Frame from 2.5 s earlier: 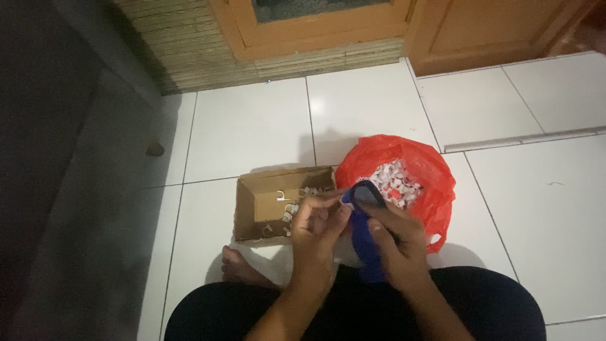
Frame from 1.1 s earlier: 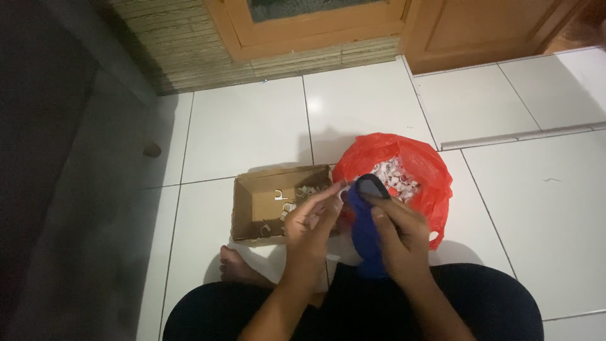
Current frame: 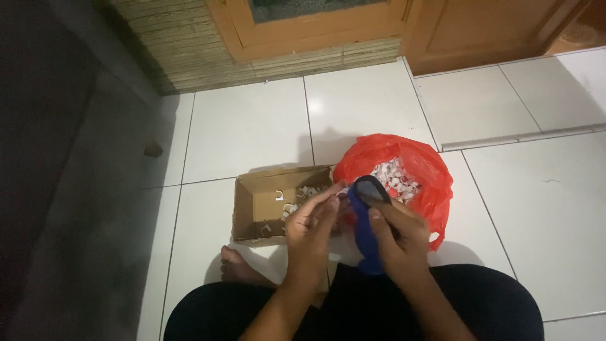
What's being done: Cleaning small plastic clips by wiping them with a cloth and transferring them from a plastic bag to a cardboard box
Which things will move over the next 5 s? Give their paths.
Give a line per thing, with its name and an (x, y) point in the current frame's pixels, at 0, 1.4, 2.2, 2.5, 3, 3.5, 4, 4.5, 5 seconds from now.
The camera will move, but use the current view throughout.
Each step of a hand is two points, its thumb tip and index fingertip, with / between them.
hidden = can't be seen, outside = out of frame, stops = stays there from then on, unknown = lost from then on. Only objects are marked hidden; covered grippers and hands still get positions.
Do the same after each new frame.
small white plastic clip: (343, 192) (342, 198) (343, 202) (350, 207) (352, 207) (351, 206) (348, 204) (354, 199) (355, 198)
left hand: (337, 203)/(343, 186) (336, 205)/(341, 199) (340, 213)/(340, 202) (347, 213)/(347, 208) (346, 215)/(347, 204) (347, 208)/(348, 200) (341, 207)/(343, 196) (352, 214)/(351, 201) (356, 208)/(355, 197)
right hand: (373, 217)/(365, 218) (372, 219)/(363, 208) (376, 222)/(366, 208) (372, 219)/(366, 211) (376, 220)/(368, 210) (377, 218)/(368, 211) (374, 224)/(365, 209) (381, 220)/(371, 202) (390, 210)/(368, 215)

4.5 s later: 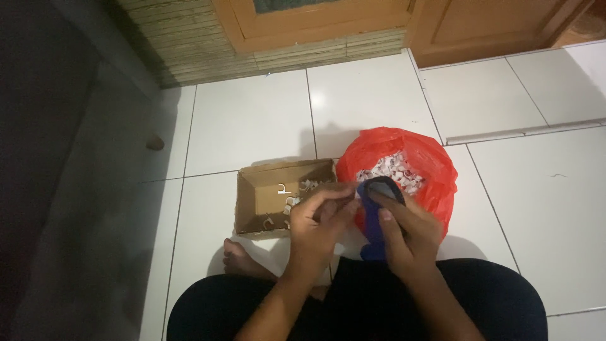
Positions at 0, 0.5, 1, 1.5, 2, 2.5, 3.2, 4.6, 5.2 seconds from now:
blue cloth with black trim: (374, 216) (376, 214) (370, 209) (365, 211) (375, 213) (374, 212) (464, 215) (493, 222) (470, 225)
small white plastic clip: (357, 194) (358, 193) (352, 194) (353, 194) (355, 193) (346, 185) hidden hidden hidden
left hand: (355, 210)/(353, 196) (359, 203)/(358, 192) (357, 208)/(344, 183) (355, 209)/(343, 178) (354, 205)/(352, 187) (347, 194)/(345, 182) (312, 194)/(307, 178) (338, 202)/(337, 207) (354, 193)/(348, 189)
right hand: (384, 216)/(374, 197) (394, 205)/(371, 210) (372, 205)/(365, 195) (366, 220)/(361, 200) (367, 212)/(372, 189) (365, 206)/(364, 193) (509, 168)/(504, 156) (576, 170)/(566, 172) (509, 176)/(514, 165)

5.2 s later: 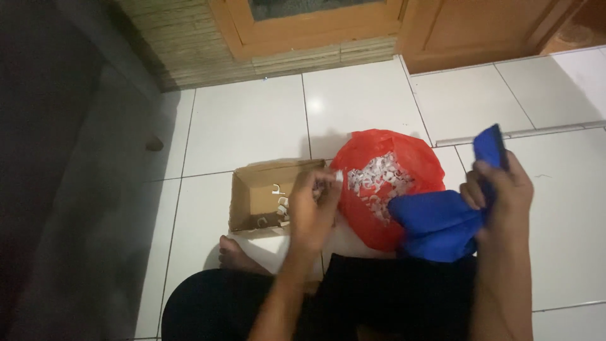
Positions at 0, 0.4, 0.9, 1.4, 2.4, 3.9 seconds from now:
blue cloth with black trim: (447, 216) (382, 209) (352, 198) (344, 200) stops
small white plastic clip: (339, 176) (313, 179) (329, 191) (323, 189) (329, 192) (324, 191)
left hand: (340, 187)/(334, 183) (307, 182)/(310, 167) (319, 186)/(325, 181) (322, 189)/(322, 181) (327, 199)/(324, 191) (320, 197)/(317, 193)
right hand: (481, 169)/(486, 159) (378, 185)/(377, 171) (338, 206)/(337, 192) (331, 211)/(330, 199) (339, 213)/(333, 198) (336, 215)/(331, 193)

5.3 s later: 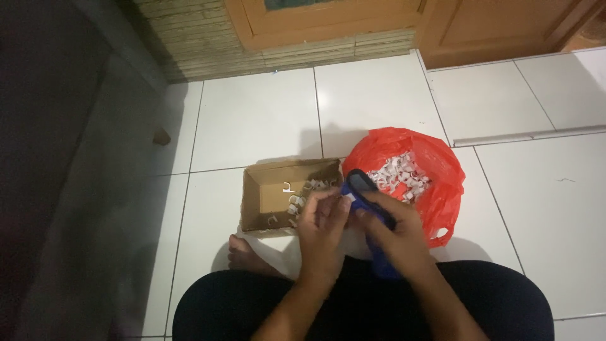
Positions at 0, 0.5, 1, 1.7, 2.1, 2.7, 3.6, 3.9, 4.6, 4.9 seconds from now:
blue cloth with black trim: (372, 216) (373, 217) (377, 222) (380, 214) (375, 214) (377, 216) (381, 218) (383, 221) (378, 216) (373, 214)
small white plastic clip: (349, 198) (351, 197) (341, 189) (349, 195) (347, 198) (346, 199) (350, 204) (350, 203) (351, 201) (342, 197)
left hand: (347, 204)/(343, 195) (347, 203)/(346, 189) (339, 197)/(336, 186) (351, 203)/(329, 178) (349, 204)/(330, 182) (352, 216)/(333, 182) (353, 217)/(334, 181) (347, 213)/(333, 180) (344, 205)/(336, 194) (338, 201)/(329, 190)
right hand: (363, 220)/(356, 203) (366, 219)/(357, 199) (370, 209)/(369, 201) (369, 204)/(365, 197) (366, 211)/(358, 201) (364, 220)/(356, 201) (375, 219)/(362, 202) (388, 207)/(378, 197) (375, 216)/(365, 201) (368, 226)/(360, 207)

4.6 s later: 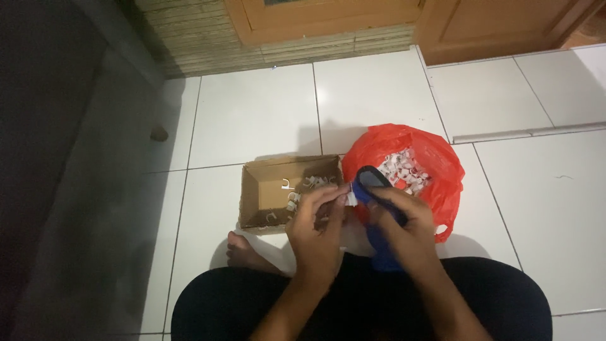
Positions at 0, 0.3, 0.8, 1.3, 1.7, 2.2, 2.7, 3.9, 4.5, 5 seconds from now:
small white plastic clip: (350, 198) (341, 193) (349, 203) (348, 200) (347, 192) (353, 192) (355, 194) (368, 201) (355, 193) (352, 192)
left hand: (343, 202)/(335, 190) (337, 198)/(328, 187) (343, 200)/(336, 193) (347, 200)/(341, 196) (341, 196)/(341, 192) (350, 198)/(338, 187) (356, 202)/(353, 195) (367, 211)/(362, 206) (356, 199)/(356, 197) (354, 199)/(350, 198)
right hand: (374, 213)/(364, 197) (368, 223)/(359, 203) (362, 212)/(355, 200) (366, 210)/(358, 201) (365, 210)/(359, 200) (368, 206)/(364, 195) (371, 202)/(367, 191) (380, 204)/(370, 191) (374, 205)/(370, 191) (376, 198)/(372, 192)

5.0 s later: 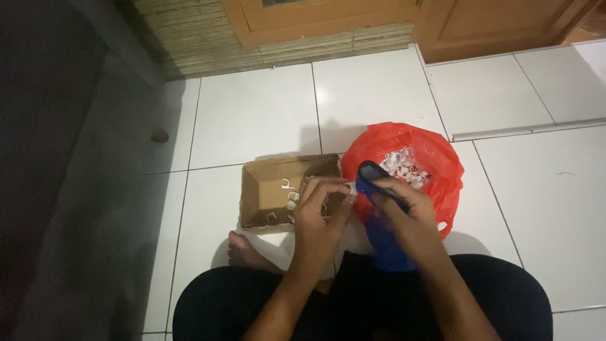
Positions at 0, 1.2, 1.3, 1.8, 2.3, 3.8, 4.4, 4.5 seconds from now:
blue cloth with black trim: (382, 218) (435, 214) (446, 211) (495, 208) (498, 205) (362, 200) (354, 201) (354, 201)
left hand: (353, 195)/(350, 194) (325, 197)/(322, 189) (326, 199)/(325, 184) (389, 220)/(393, 203) (428, 174)/(417, 181) (339, 197)/(339, 187) (331, 188)/(330, 179) (329, 186)/(331, 179)
right hand: (376, 195)/(372, 189) (467, 163)/(457, 166) (493, 161)/(486, 159) (593, 173)/(582, 179) (599, 171)/(588, 177) (354, 211)/(345, 196) stops

